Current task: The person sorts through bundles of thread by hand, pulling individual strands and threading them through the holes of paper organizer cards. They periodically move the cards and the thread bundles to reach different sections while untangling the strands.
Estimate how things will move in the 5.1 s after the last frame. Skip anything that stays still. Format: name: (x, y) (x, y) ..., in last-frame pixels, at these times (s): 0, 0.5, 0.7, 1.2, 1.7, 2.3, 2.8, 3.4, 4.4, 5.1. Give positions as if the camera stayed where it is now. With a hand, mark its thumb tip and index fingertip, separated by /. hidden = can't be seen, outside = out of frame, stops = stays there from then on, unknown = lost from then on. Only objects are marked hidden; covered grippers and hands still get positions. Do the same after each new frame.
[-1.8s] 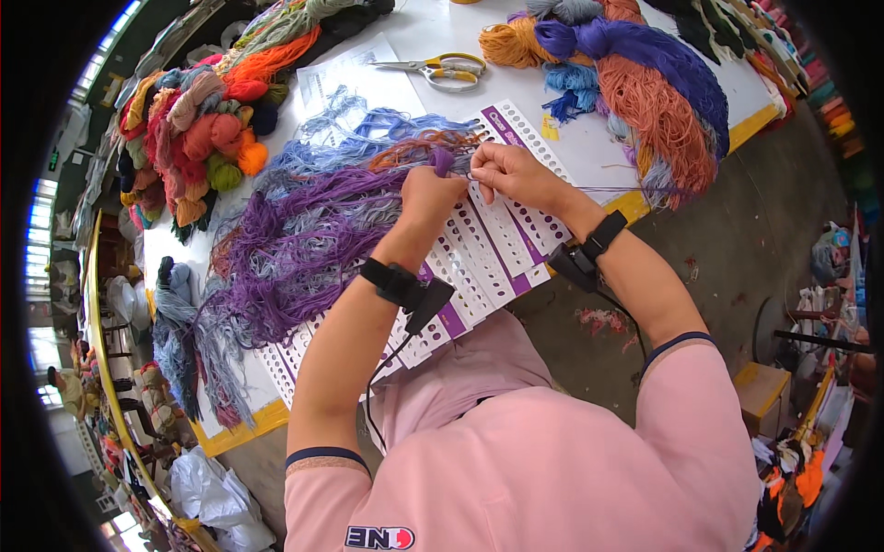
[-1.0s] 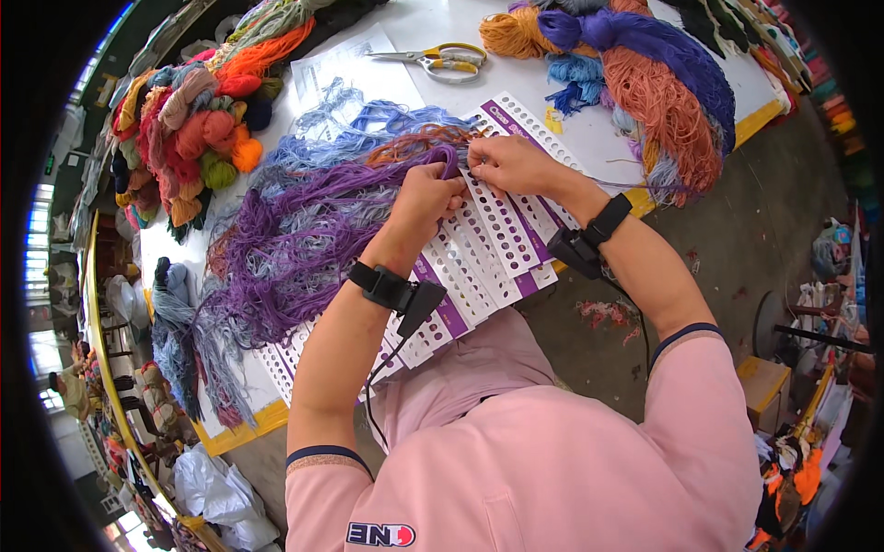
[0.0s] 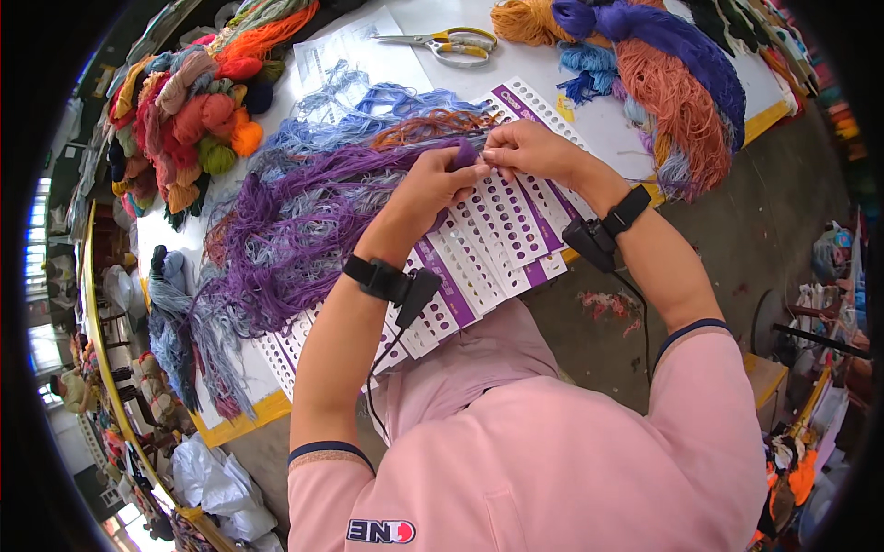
purple thread bundle: (366, 172) (291, 209) (295, 179) (315, 179) (300, 182) (260, 228) (213, 261) (270, 211) (435, 162) (446, 156)
left hand: (486, 172)/(484, 176) (300, 158)/(316, 154) (374, 149)/(403, 143) (384, 156)/(422, 151) (318, 158)/(324, 165) (196, 180)/(196, 182) (115, 234)/(117, 248) (234, 130)/(244, 105) (558, 191)/(555, 190) (563, 205)/(554, 199)
right hand: (485, 157)/(490, 167) (487, 170)/(491, 173) (463, 173)/(465, 172) (417, 183)/(419, 195) (495, 170)/(488, 176) (803, 119)/(799, 117) (853, 244)/(857, 247) (793, 128)/(784, 117) (573, 196)/(575, 192) (583, 217)/(583, 212)

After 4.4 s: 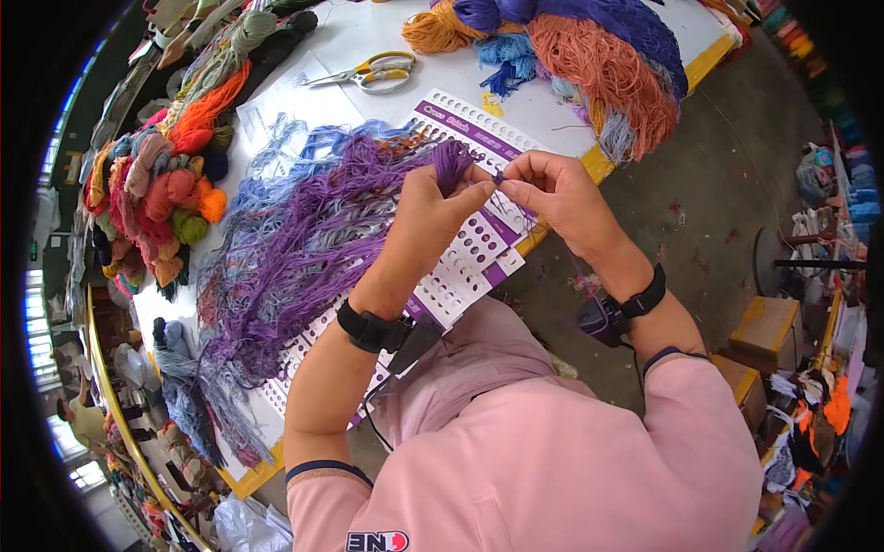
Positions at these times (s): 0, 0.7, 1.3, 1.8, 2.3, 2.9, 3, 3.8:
purple thread bundle: (366, 193) (371, 186) (240, 216) (182, 346) (278, 220) (313, 200) stops
left hand: (489, 189)/(487, 188) (492, 201)/(484, 198) (162, 243)/(151, 230) (100, 343)/(102, 356) (373, 180)/(385, 172) (426, 176)/(426, 178) (427, 175)/(427, 178) (408, 172)/(405, 179)
right hand: (506, 190)/(507, 185) (513, 208)/(513, 202) (777, 156)/(768, 148) (845, 208)/(846, 219) (451, 149)/(452, 150) (439, 162)/(441, 163) (439, 163)/(440, 163) (442, 168)/(448, 173)

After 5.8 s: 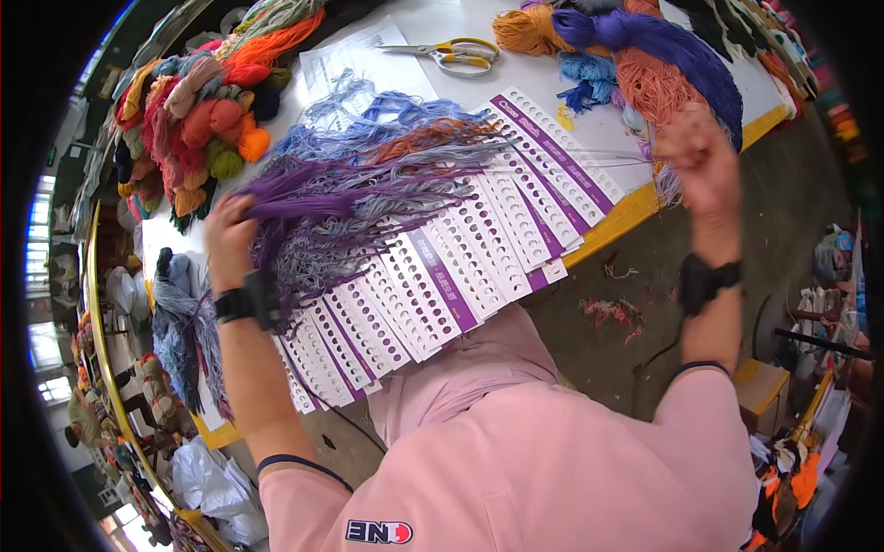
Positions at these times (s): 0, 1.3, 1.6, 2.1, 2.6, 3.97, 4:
purple thread bundle: (290, 200) (325, 179) (306, 179) (323, 180) (366, 181) (373, 178) (374, 177)
left hand: (263, 211)/(263, 211) (279, 160)/(287, 168) (242, 176)/(247, 180) (292, 154)/(304, 141) (498, 158)/(502, 167) (493, 160)/(490, 163) (492, 155)/(491, 159)
right hand: (707, 123)/(710, 129) (800, 134)/(799, 142) (801, 149)/(802, 158) (756, 111)/(751, 100) (524, 150)/(525, 153) (520, 155)/(523, 156) (520, 157)/(524, 157)

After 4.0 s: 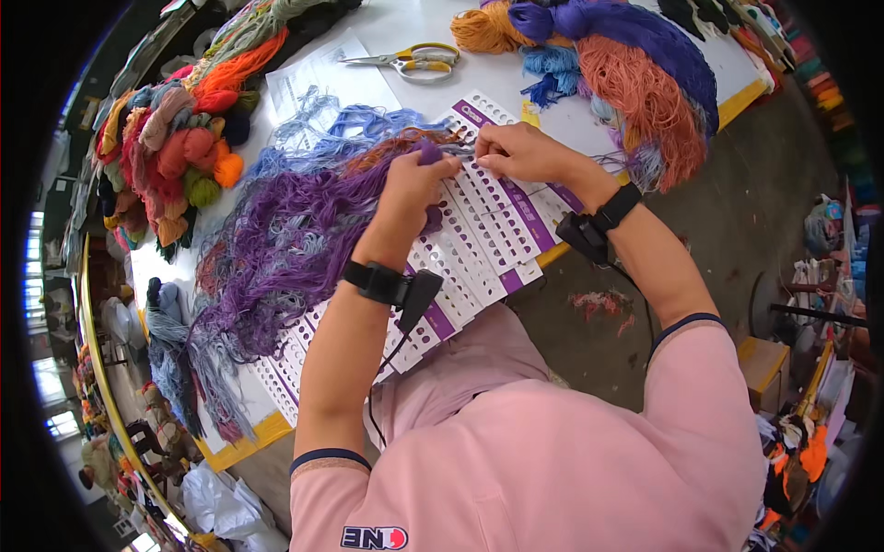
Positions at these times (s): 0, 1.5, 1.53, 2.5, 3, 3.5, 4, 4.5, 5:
purple thread bundle: (338, 196) (207, 225) (205, 227) (203, 246) (246, 221) (299, 217) (313, 200) (316, 210) (332, 214)
white and purple thread organizer card: (508, 190) (253, 184) (255, 185) (434, 201) (360, 192) (462, 242) (455, 223) (452, 222) (481, 224)
white and purple thread organizer card: (532, 159) (532, 159) (532, 159) (532, 159) (519, 152) (498, 62) (516, 182) (504, 183) (521, 173)
left hand: (452, 160)/(453, 164) (135, 178)/(151, 156) (133, 183)/(148, 160) (120, 241)/(126, 236) (327, 185)/(335, 193) (429, 222)/(422, 230) (438, 183)/(433, 203) (420, 211)/(414, 212) (454, 220)/(451, 228)
right hand: (482, 159)/(486, 158) (306, 206)/(310, 217) (306, 205)/(310, 213) (478, 128)/(479, 136) (526, 152)/(552, 124) (517, 57)/(520, 53) (543, 185)/(549, 157) (542, 277)/(513, 221) (561, 227)/(542, 197)

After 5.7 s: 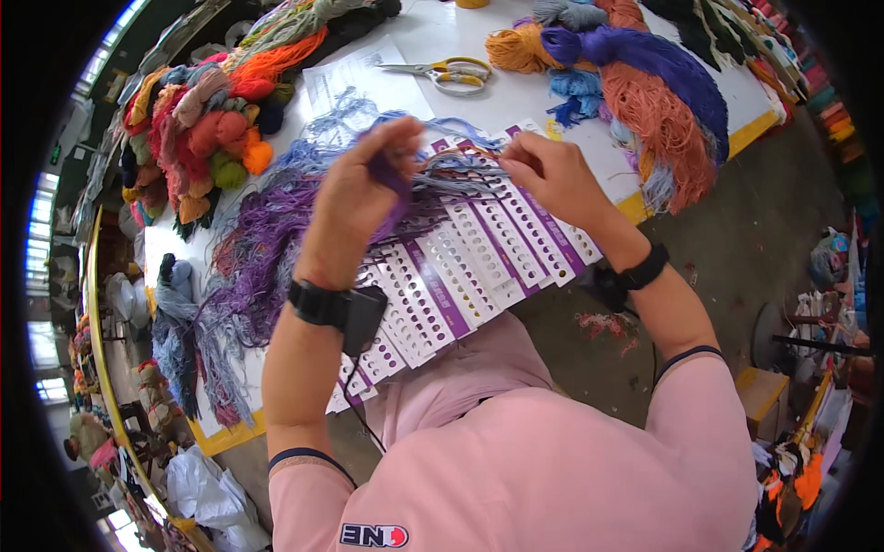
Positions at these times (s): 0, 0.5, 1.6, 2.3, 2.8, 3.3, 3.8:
purple thread bundle: (311, 193) (330, 211) (351, 203) (361, 174) (400, 168) (406, 164) (406, 161)
left hand: (386, 130)/(412, 124) (396, 172)/(431, 163) (306, 175)/(308, 201) (461, 165)/(474, 171) (528, 182)/(529, 186) (510, 166)/(512, 170) (495, 152)/(501, 158)
right hand: (503, 176)/(505, 164) (419, 189)/(417, 193) (532, 120)/(519, 127) (552, 166)/(553, 171) (540, 171)/(543, 175) (540, 182)/(544, 178) (533, 176)/(537, 181)

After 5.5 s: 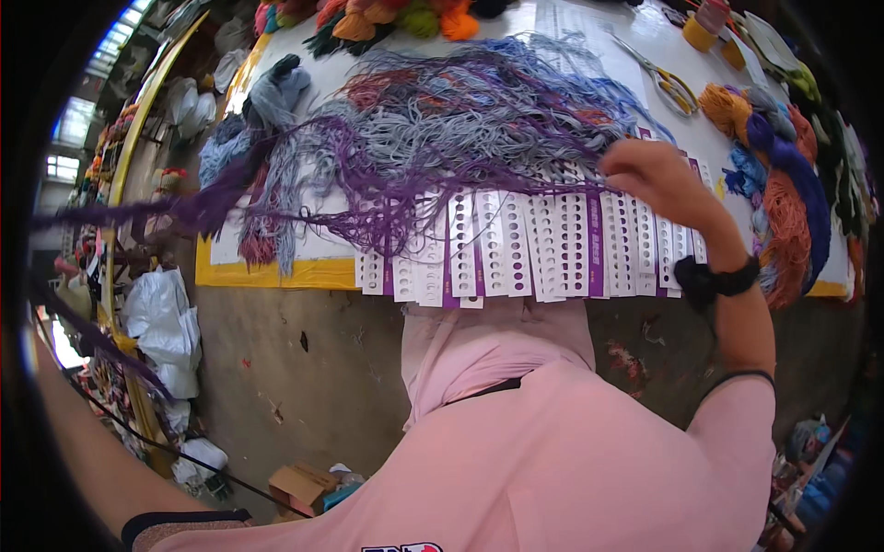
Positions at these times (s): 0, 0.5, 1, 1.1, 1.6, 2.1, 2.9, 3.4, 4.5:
purple thread bundle: hidden hidden hidden (174, 427) (261, 332) (255, 349) (221, 307) (137, 273) (288, 107)
right hand: (620, 187)/(618, 180) (379, 148)/(356, 160) (416, 76)/(380, 98) (433, 45)/(396, 61) (280, 257)/(244, 231) (266, 335)/(265, 326) (268, 287)/(282, 281) (367, 218)/(359, 210) (734, 187)/(728, 176)

